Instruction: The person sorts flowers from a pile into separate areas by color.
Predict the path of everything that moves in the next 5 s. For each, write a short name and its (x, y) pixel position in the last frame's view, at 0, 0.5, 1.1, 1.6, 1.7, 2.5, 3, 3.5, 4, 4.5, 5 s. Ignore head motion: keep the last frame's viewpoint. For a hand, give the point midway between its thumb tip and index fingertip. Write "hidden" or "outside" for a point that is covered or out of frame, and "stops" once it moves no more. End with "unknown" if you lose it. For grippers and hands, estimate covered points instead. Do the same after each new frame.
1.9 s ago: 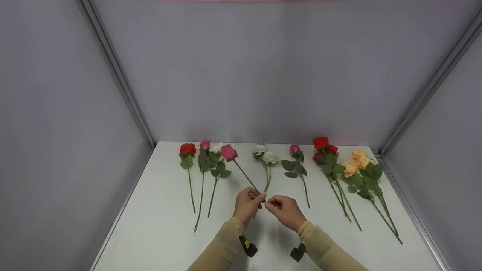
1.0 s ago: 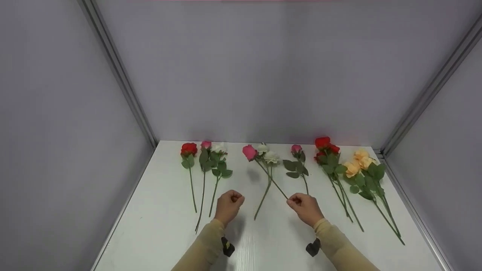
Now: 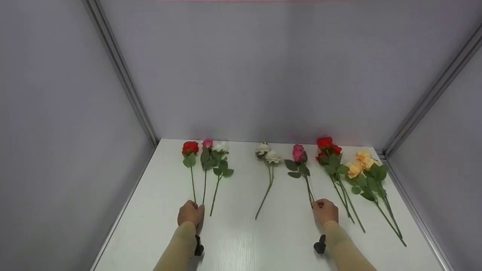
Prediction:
red rose: (192, 169) (192, 169) (192, 169) (191, 170) (190, 170) (200, 166) (233, 161) (273, 165) (281, 164) (279, 164) (288, 171)
left hand: (198, 208) (196, 207) (194, 208) (191, 205) (191, 203) (203, 182) (233, 187) (266, 199) (272, 206) (271, 211) (235, 206)
right hand: (313, 204) (312, 204) (312, 205) (311, 205) (312, 205) (297, 199) (274, 196) (270, 191) (271, 192) (279, 194) (305, 195)

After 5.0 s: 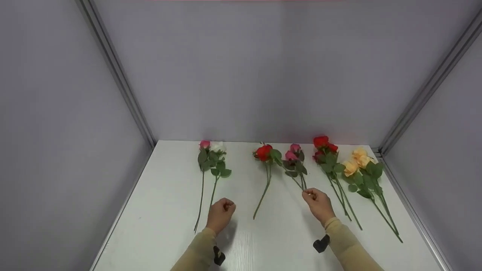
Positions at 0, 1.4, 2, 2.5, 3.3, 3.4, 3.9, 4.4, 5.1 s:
red rose: (285, 170) (336, 170) (335, 173) stops
leafy long-stemmed pink rose: (203, 175) (203, 175) (203, 175) (204, 175) (204, 174) (204, 174) (206, 178) (226, 167) (283, 171)
left hand: (233, 206) (197, 211) (199, 214) (198, 213) (200, 204) (201, 200) (208, 186) (233, 184) (278, 213)
right hand: (302, 193) (345, 202) (344, 208) (343, 208) (342, 200) (338, 198) (320, 193) (287, 194) (279, 183)

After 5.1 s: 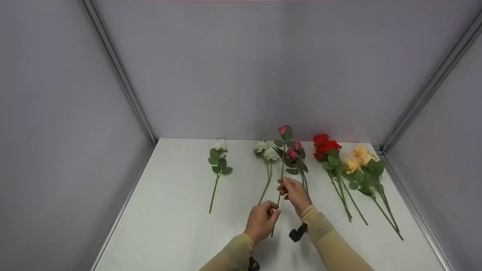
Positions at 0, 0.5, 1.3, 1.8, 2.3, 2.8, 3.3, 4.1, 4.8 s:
leafy long-stemmed pink rose: (283, 168) (288, 167) (297, 167) (307, 173) (312, 181) (308, 186) stops
left hand: (279, 210) (278, 214) (264, 214) (235, 207) (218, 206) (215, 206) (214, 206) (209, 203) (210, 203)
right hand: (279, 180) (279, 182) (294, 182) (307, 185) (311, 189) (305, 195) (305, 194) (306, 195) (310, 191)

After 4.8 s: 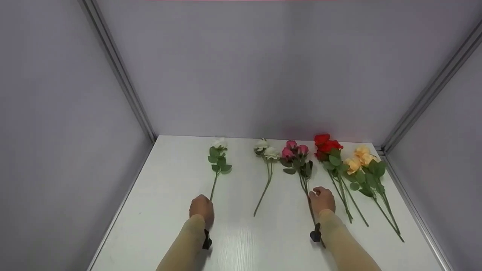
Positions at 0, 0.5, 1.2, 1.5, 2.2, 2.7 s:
leafy white rose: (218, 169) (227, 166) (259, 159) (268, 163) (268, 175) (263, 183)
left hand: (209, 203) (227, 190) (259, 194) (269, 204) (267, 215) (255, 209)
right hand: (311, 191) (294, 185) (266, 185) (267, 185) (267, 196) (267, 203)

